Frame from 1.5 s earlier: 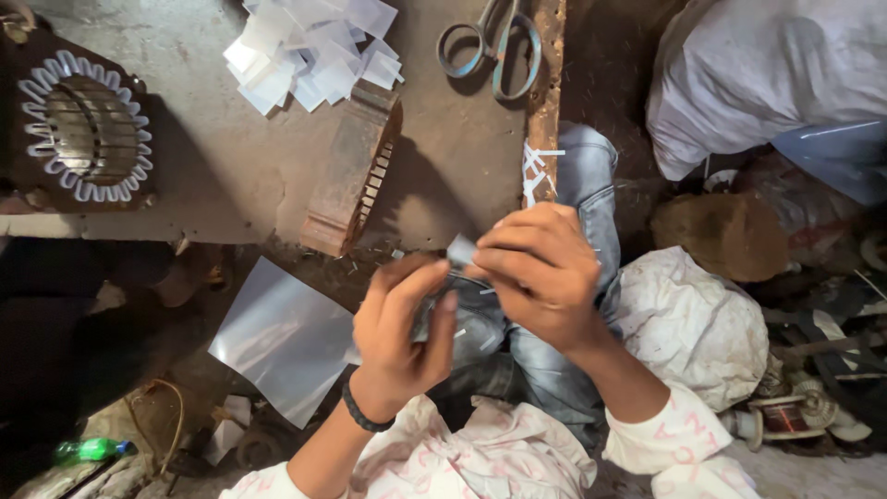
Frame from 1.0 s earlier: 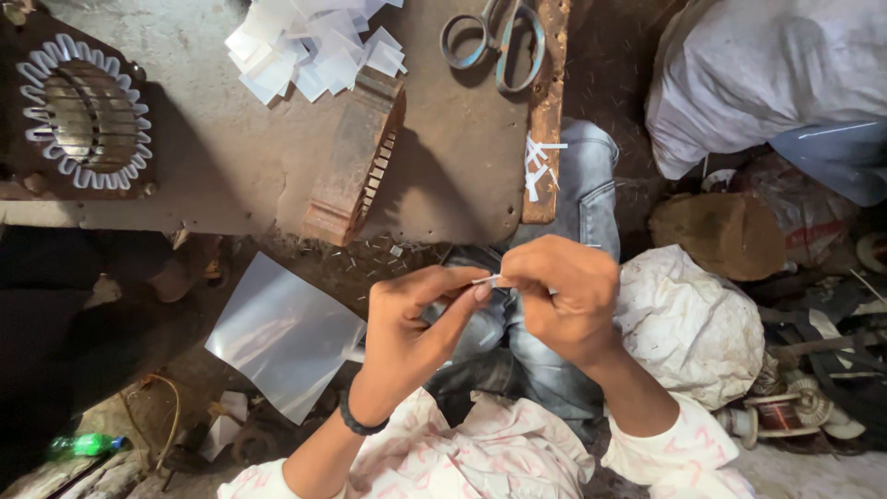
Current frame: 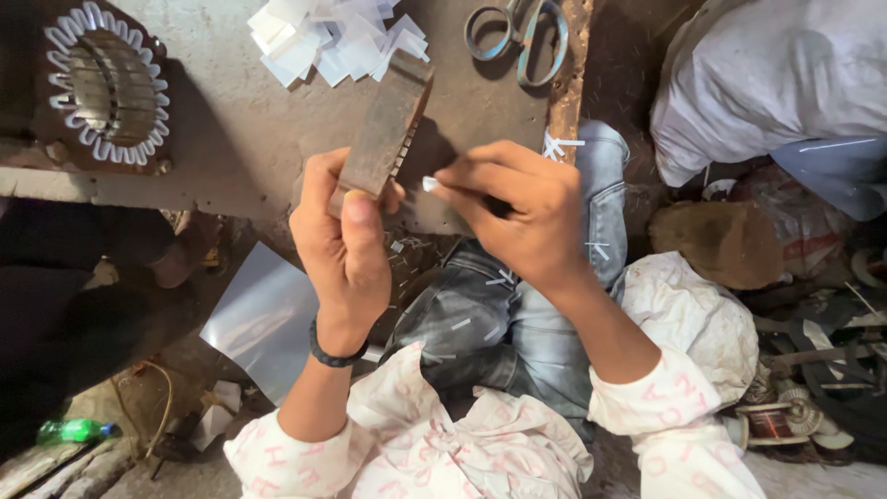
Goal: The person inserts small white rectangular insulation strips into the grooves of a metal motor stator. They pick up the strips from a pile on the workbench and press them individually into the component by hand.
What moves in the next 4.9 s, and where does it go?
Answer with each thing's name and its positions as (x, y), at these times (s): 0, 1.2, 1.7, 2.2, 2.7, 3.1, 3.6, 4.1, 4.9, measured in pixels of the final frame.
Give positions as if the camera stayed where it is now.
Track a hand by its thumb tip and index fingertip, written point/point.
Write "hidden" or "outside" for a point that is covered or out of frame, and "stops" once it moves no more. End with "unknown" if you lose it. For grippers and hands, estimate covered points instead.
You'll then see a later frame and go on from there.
rusty metal motor stator: (384, 132) (388, 138) (390, 140) (388, 143) (388, 143) (388, 143) (387, 133) (372, 110) (374, 134)
white insulation strip: (431, 183) (411, 157) hidden hidden hidden hidden hidden hidden hidden
white insulation strip: hidden hidden hidden (463, 22) (500, 262) (478, 277) (430, 167) (405, 149) hidden
left hand: (362, 189)/(373, 160) (361, 194)/(360, 145) (372, 198)/(369, 142) (385, 322)/(359, 282) (486, 273)/(485, 254) (466, 279)/(471, 282) (353, 218)/(353, 175) (319, 164)/(349, 151) (331, 210)/(349, 157)
right hand: (443, 185)/(447, 170) (413, 142)/(449, 100) unknown

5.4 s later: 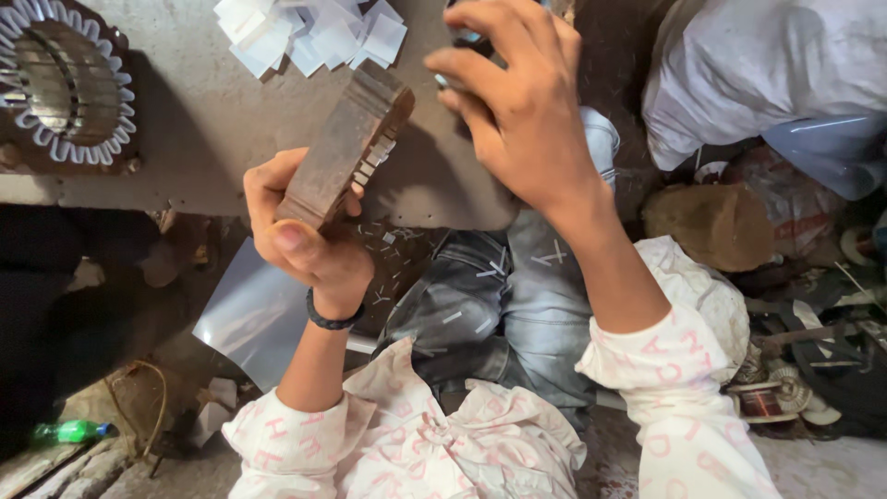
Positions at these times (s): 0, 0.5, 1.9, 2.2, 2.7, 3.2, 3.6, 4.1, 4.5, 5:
rusty metal motor stator: (346, 150) (349, 162) (368, 133) (368, 133) (368, 133) (386, 132) (374, 134) (368, 140) (366, 150) (361, 158)
white insulation strip: hidden (398, 57) (499, 262) (494, 268) (467, 213) (382, 172) (372, 169) (371, 171) hidden hidden
white insulation strip: hidden hidden hidden hidden hidden (386, 62) (386, 62) (386, 62) (386, 62) (441, 119)
left hand: (279, 240)/(312, 168) (281, 251)/(315, 173) (483, 277)/(485, 260) (476, 274)/(481, 274) (426, 120)/(421, 80) (361, 117)/(391, 104) (342, 121)/(374, 98) (331, 123)/(366, 101) (327, 150)/(362, 125) (332, 160)/(364, 134)
right hand: (446, 99)/(435, 68) (426, 94)/(430, 72) (525, 251)/(523, 250) (515, 268)/(503, 252) (479, 216)/(487, 204) (391, 173)/(399, 163) (384, 178)/(391, 156) (381, 170)/(406, 147) (413, 117)/(429, 88) (438, 156)/(443, 133)

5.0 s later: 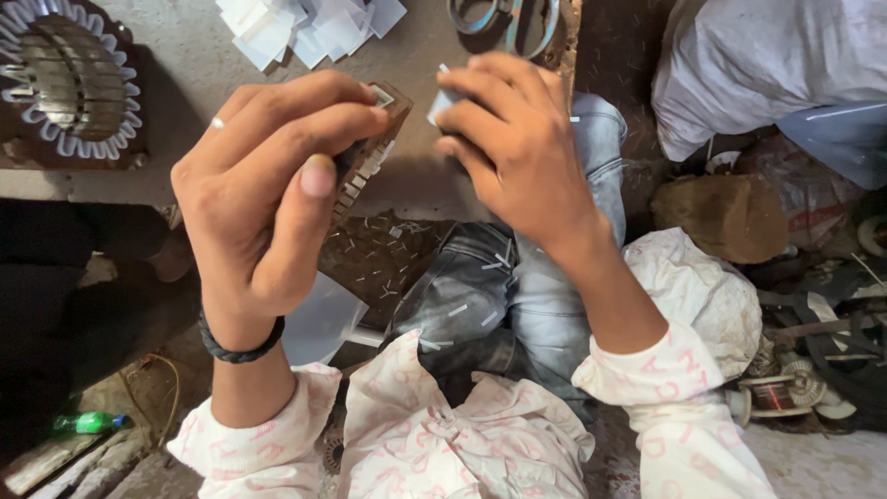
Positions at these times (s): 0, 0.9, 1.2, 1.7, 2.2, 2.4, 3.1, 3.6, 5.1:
rusty metal motor stator: (364, 150) (368, 123) (368, 123) (368, 123) (392, 84) (395, 79) (386, 80) (375, 130) (364, 124)
white insulation strip: (443, 107) (513, 244) (497, 254) (450, 206) (410, 124) (411, 112) (394, 112) hidden hidden
white insulation strip: hidden hidden hidden hidden hidden hidden hidden (391, 15) (512, 268)
left hand: (332, 151)/(365, 124) (487, 260)/(483, 246) (472, 262)/(479, 258) (324, 241)/(325, 223) (334, 132)/(345, 109) (327, 129)/(349, 91) (314, 141)/(360, 76) (290, 201)/(347, 130) (494, 274)/(499, 263)
right hand: (443, 147)/(448, 123) (514, 241)/(527, 232) (511, 245)/(504, 242) (467, 200)/(466, 189) (431, 122)/(436, 107) (426, 112)/(434, 99) (427, 95)/(463, 60) (431, 69)/(406, 27) (541, 261)/(526, 256)

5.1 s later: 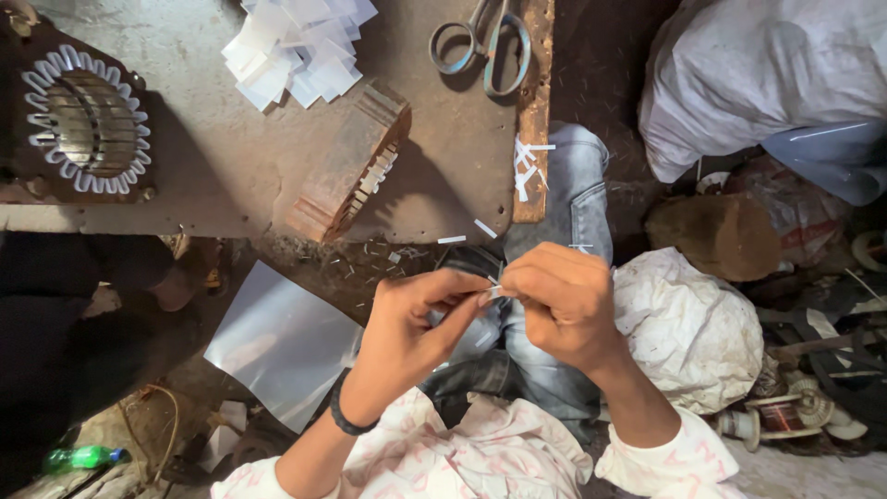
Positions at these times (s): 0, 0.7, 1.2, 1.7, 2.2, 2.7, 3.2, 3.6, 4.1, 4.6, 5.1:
rusty metal motor stator: (349, 161) (347, 161) (377, 134) (378, 129) (369, 130) (339, 222) (364, 185) (358, 176) stops
white insulation strip: (496, 291) (445, 248) (391, 179) (406, 178) (383, 171) hidden hidden hidden hidden hidden hidden
white insulation strip: hidden hidden hidden hidden hidden hidden (459, 189) (457, 243) (493, 263) (480, 286) (463, 270)
left hand: (479, 298)/(483, 287) (289, 255)/(308, 195) (345, 164)/(337, 159) (362, 144)/(324, 191) (348, 157)/(328, 190) (278, 278)/(332, 230) (294, 225)/(355, 197) (364, 312)/(341, 287) (479, 272)/(471, 247) (465, 292)/(471, 288) (376, 274)/(380, 259)
right hand: (524, 284)/(508, 280) (461, 248)/(467, 240) (410, 180)/(414, 170) (412, 186)/(420, 164) (388, 156)/(433, 123) (375, 63)/(351, 5) (463, 219)/(466, 193) (472, 233)/(471, 200) (504, 258)/(514, 229) (506, 274)/(494, 272) (483, 260)/(478, 256)

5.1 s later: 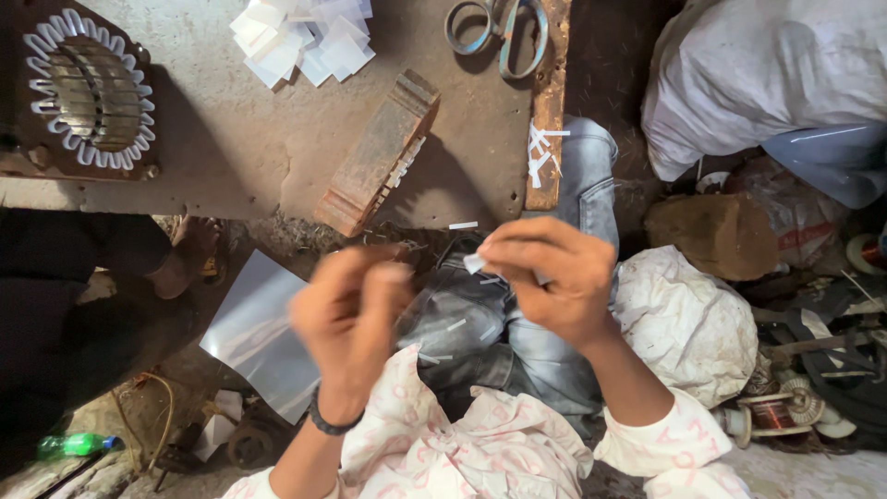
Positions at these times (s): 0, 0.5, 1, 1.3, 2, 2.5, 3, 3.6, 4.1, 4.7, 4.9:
rusty metal motor stator: (378, 154) (412, 139) (414, 135) (413, 136) (406, 142) (375, 200) (371, 203) (429, 136) stops
white insulation strip: (474, 262) (459, 207) (429, 164) (438, 181) hidden hidden hidden hidden hidden hidden hidden
white insulation strip: hidden hidden hidden hidden hidden (337, 58) (392, 115) (482, 242) (505, 265) (496, 267) (493, 281)
left hand: (387, 264)/(391, 249) (391, 141)/(374, 196) (427, 122)/(392, 141) (426, 121)/(394, 154) (397, 157)/(373, 128) (357, 266)/(349, 222) (342, 273)/(344, 223) (488, 73)/(417, 138) (481, 269)/(481, 247) (483, 279)/(487, 263) (476, 286)/(488, 274)
right hand: (494, 253)/(490, 248) (473, 211)/(480, 204) (440, 173)/(445, 160) (438, 191)/(452, 165) (424, 152)/(465, 82) (388, 90)/(357, 52) (431, 143)/(397, 117) (506, 240)/(495, 243) (526, 260)/(519, 259) (509, 255)/(518, 252) (522, 266)/(513, 263)

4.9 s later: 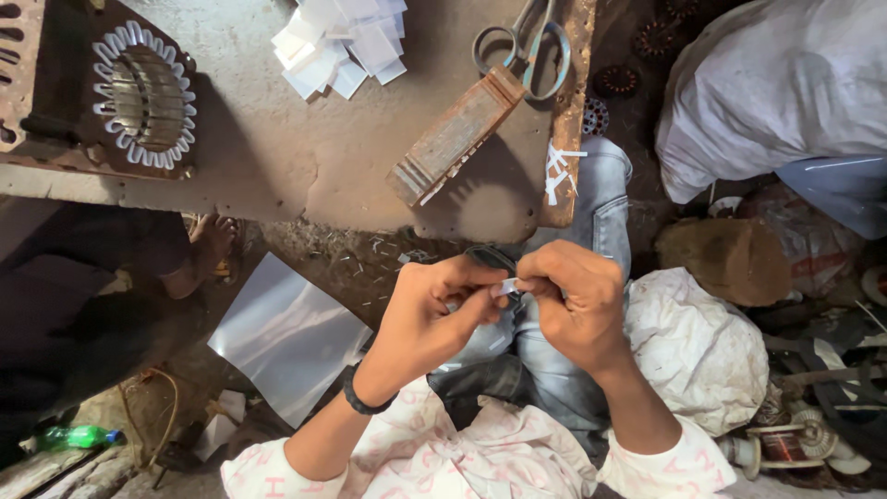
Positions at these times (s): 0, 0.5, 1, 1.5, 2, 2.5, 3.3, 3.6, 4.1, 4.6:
rusty metal motor stator: (457, 137) (457, 137) (449, 131) (454, 119) (455, 120) (443, 135) stops
white insulation strip: (506, 287) (505, 256) (468, 177) (470, 169) hidden hidden hidden hidden hidden hidden
white insulation strip: hidden hidden hidden hidden hidden hidden (302, 138) (327, 204) (348, 250) (500, 283)
left hand: (489, 290)/(501, 279) (464, 245)/(472, 219) (491, 110)/(491, 98) (502, 85)/(502, 75) (515, 80)/(513, 64) (299, 58)/(319, 32) (340, 178)/(295, 161) (346, 235)/(316, 218) (341, 259)/(327, 260) (491, 300)/(477, 289)
right hand: (535, 273)/(526, 270) (519, 253)/(524, 242) (477, 185)/(487, 176) (463, 177)/(474, 152) (468, 167)/(502, 135) (463, 154)/(514, 118) (486, 127)/(507, 123) (490, 130)/(508, 125) (509, 124)/(523, 117) (504, 280)/(522, 257)

